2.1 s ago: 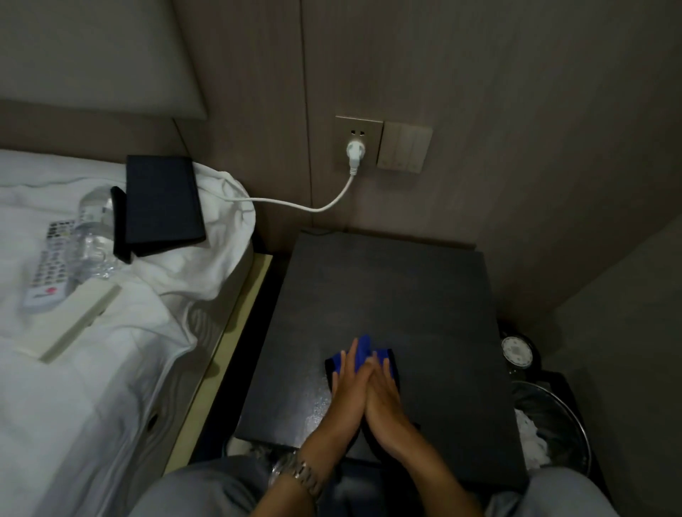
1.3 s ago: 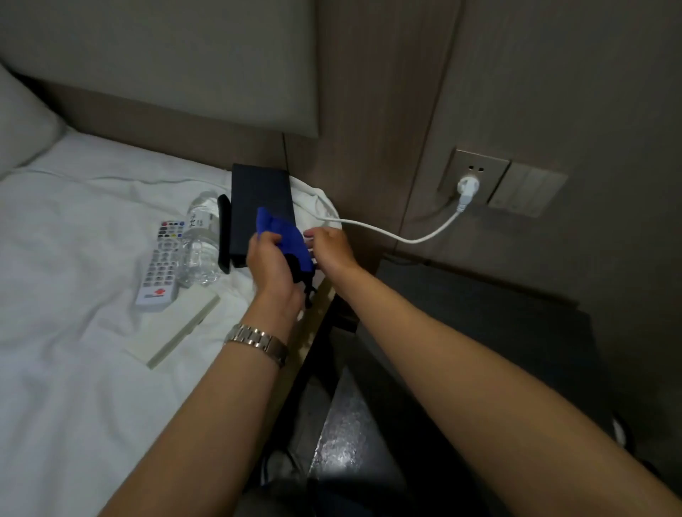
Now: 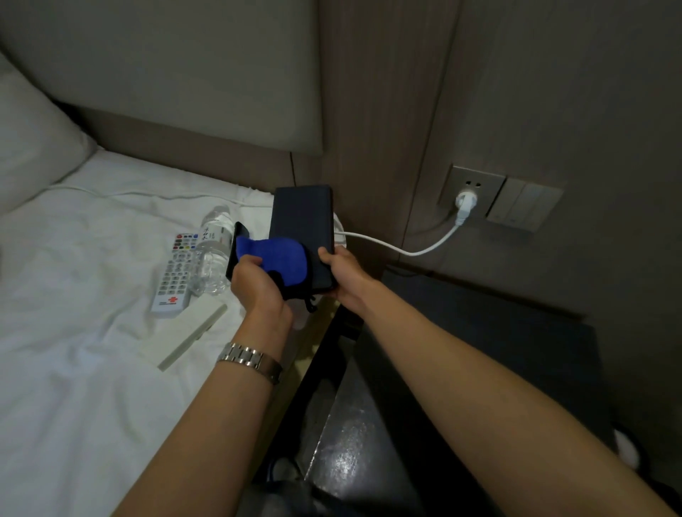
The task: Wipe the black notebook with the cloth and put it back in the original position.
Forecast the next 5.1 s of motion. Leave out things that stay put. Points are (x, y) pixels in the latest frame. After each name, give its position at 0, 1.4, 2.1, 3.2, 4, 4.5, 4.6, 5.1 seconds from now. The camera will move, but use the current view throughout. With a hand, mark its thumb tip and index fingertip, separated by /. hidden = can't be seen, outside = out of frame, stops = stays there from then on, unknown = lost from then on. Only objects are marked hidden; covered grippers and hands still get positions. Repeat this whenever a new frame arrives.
blue cloth: (277, 261) (536, 440) (481, 403) (570, 414) (412, 368) (383, 368) (375, 379) hidden
black notebook: (304, 235) (525, 364) (509, 375) (529, 416) (519, 408) (423, 346) (417, 344) (406, 312)
left hand: (268, 262)/(267, 255) (564, 482)/(577, 423) (492, 425)/(485, 385) (588, 453)/(589, 389) (402, 351)/(392, 355) (377, 330)/(387, 352) (380, 338)/(366, 358) (386, 337)/(373, 333)
right hand: (320, 251)/(316, 248) (557, 431)/(536, 407) (559, 443)/(553, 386) (641, 487)/(583, 434) (587, 459)/(557, 421) (397, 412)/(410, 341) (384, 410)/(395, 341) (366, 366)/(388, 314)

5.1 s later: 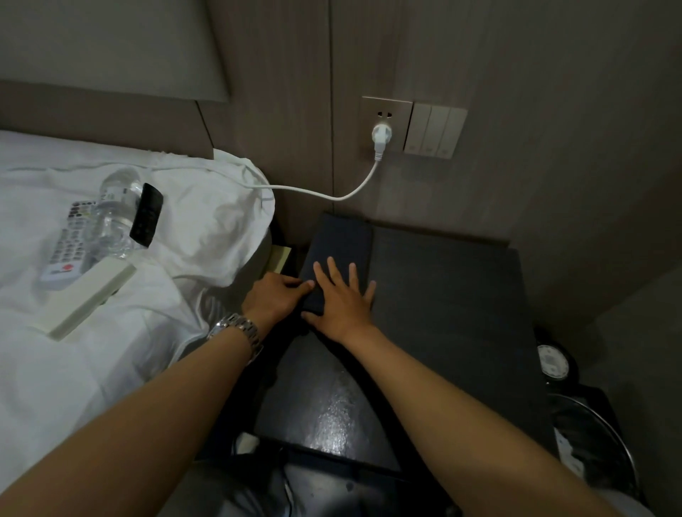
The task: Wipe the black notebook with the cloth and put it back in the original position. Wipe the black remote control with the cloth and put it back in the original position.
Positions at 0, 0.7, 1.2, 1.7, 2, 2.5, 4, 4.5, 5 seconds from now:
blue cloth: hidden hidden (200, 241) (183, 260) (186, 259) (176, 255) (415, 252) (435, 288) (396, 260)
black remote control: (146, 214) (146, 214) (146, 214) (146, 214) (146, 201) (165, 201) (414, 287) (429, 288) (415, 307)
left hand: (317, 280)/(307, 281) (297, 270)/(292, 282) (217, 225)/(190, 210) (153, 218)/(148, 224) (155, 225)/(152, 223) (162, 228)/(173, 228) (407, 315)/(436, 264) (436, 298)/(446, 274) (413, 264)/(390, 223)
right hand: (302, 313)/(319, 260) (296, 307)/(310, 250) (227, 240)/(212, 238) (153, 205)/(152, 220) (133, 215)/(156, 219) (160, 209)/(174, 213) (418, 268)/(418, 258) (455, 265)/(417, 293) (427, 294)/(400, 313)

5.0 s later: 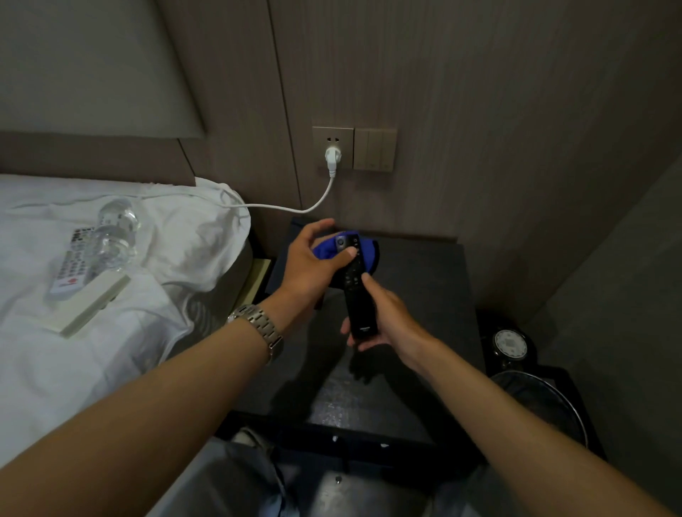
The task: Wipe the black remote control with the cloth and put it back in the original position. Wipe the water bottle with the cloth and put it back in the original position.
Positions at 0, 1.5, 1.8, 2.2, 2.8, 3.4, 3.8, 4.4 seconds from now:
blue cloth: (339, 252) hidden hidden hidden hidden (232, 287) (136, 286) (124, 275)
black remote control: (357, 288) (361, 271) (358, 264) (366, 252) (369, 250) (368, 259) stops
left hand: (351, 253)/(333, 223) (361, 303)/(354, 281) (355, 288)/(351, 275) (363, 274)/(363, 260) (362, 278)/(357, 271) (227, 249)/(223, 233) (130, 242)/(98, 225) (130, 238)/(101, 242)
right hand: (363, 276)/(346, 295) (359, 269)/(355, 271) (348, 265)/(356, 268) (361, 253)/(374, 253) (366, 247)/(385, 247) (249, 239)/(255, 252) (153, 242)/(155, 253) (131, 229)/(120, 247)

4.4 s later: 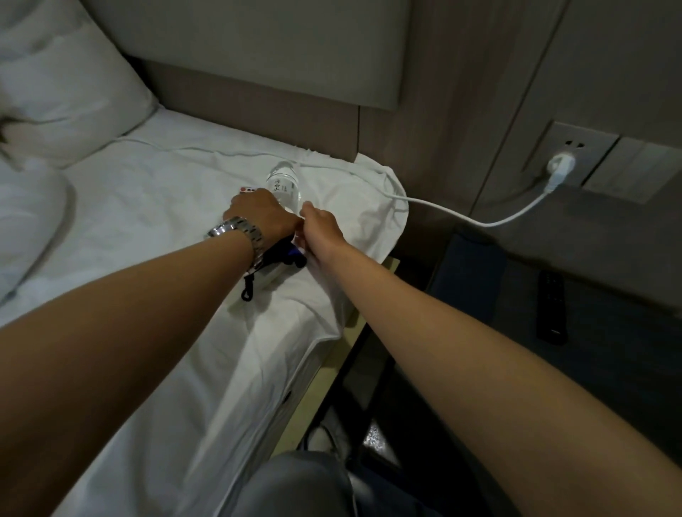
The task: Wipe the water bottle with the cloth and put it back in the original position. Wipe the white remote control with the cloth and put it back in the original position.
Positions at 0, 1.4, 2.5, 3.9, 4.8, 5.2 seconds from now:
blue cloth: (283, 254) (523, 331) (582, 325) (483, 297) (251, 257) (244, 250)
clear water bottle: (283, 192) (611, 232) (652, 274) stops
white remote with colored buttons: (246, 193) (246, 193) (246, 193) (246, 193) (249, 211) (251, 181)
left hand: (302, 216)/(269, 211) (602, 302)/(578, 270) (638, 305)/(631, 290) (516, 252)/(503, 260) (266, 236)/(229, 229) (272, 207)/(229, 212)
right hand: (305, 207)/(292, 225) (590, 247)/(606, 238) (625, 293)/(664, 275) (524, 255)/(541, 279) (279, 230)/(269, 234) (271, 212)/(255, 217)

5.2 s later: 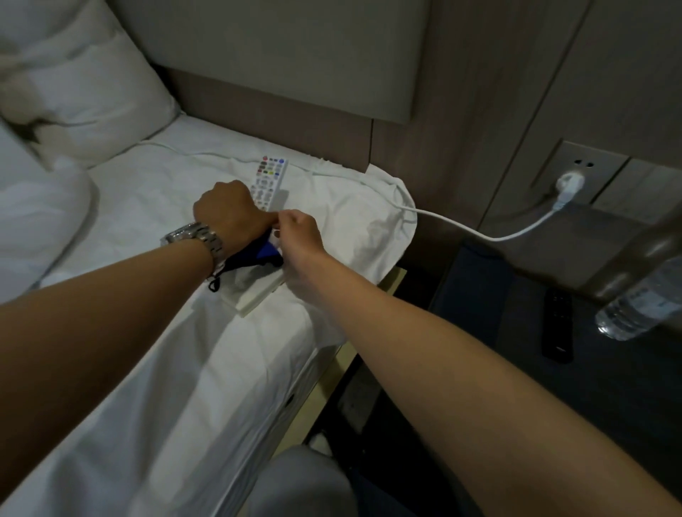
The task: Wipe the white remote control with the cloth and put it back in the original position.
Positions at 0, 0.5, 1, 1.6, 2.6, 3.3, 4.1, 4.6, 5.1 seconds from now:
blue cloth: (256, 253) (359, 268) (473, 332) (604, 300) outside (618, 335) (613, 426) (551, 390) (528, 358)
white remote with colored buttons: (265, 188) (412, 197) (547, 341) (587, 379) (630, 383) (550, 426) (585, 368) (557, 330) (529, 301)
left hand: (284, 213)/(243, 216) (409, 222)/(373, 235) (527, 310)/(483, 303) (593, 313)/(634, 292) (639, 487)/outside (614, 358)/(627, 324) (624, 447)/(604, 420) (549, 416)/(568, 359) (519, 358)/(534, 328)
right hand: (283, 217)/(267, 222) (423, 194)/(391, 201) (558, 308)/(515, 307) (601, 332)/(544, 325) (633, 350)/(586, 359) (605, 366)/(561, 347) (605, 355)/(565, 361) (561, 308)/(550, 326) (519, 287)/(540, 295)

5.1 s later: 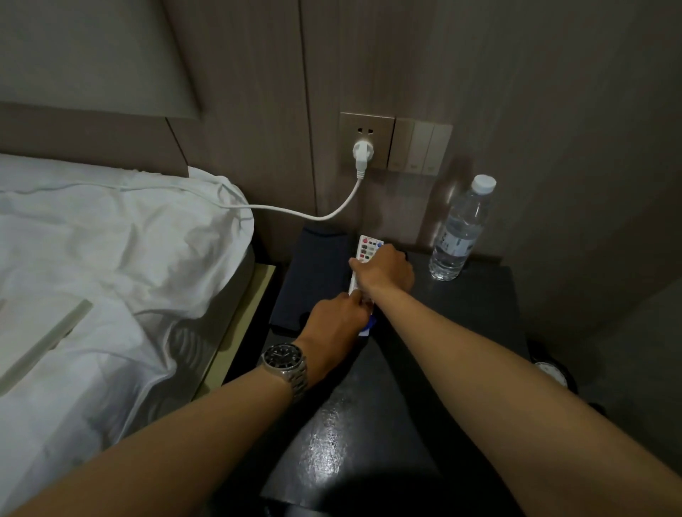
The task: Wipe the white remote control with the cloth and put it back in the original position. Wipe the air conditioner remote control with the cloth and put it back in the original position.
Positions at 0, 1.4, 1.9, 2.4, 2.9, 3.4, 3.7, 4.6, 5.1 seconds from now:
blue cloth: (368, 323) (300, 299) (131, 352) (51, 387) (118, 356) (258, 333) (272, 234) (415, 348) (345, 324)
cream air conditioner remote: (37, 339) (37, 339) (37, 339) (69, 324) (127, 272) (308, 301) (360, 319) (408, 297) (422, 324)
left hand: (360, 326)/(369, 294) (314, 303)/(296, 298) (127, 300)/(123, 287) (45, 348)/(15, 344) (113, 291)/(105, 310) (235, 256)/(241, 308) (299, 235)/(268, 231) (408, 376)/(410, 359) (316, 298)/(332, 300)
right hand: (351, 258)/(374, 259) (336, 280)/(341, 278) (155, 298)/(139, 307) (77, 315)/(75, 297) (130, 270)/(110, 297) (289, 283)/(300, 292) (382, 304)/(349, 307) (412, 312)/(393, 306) (418, 287)/(408, 306)

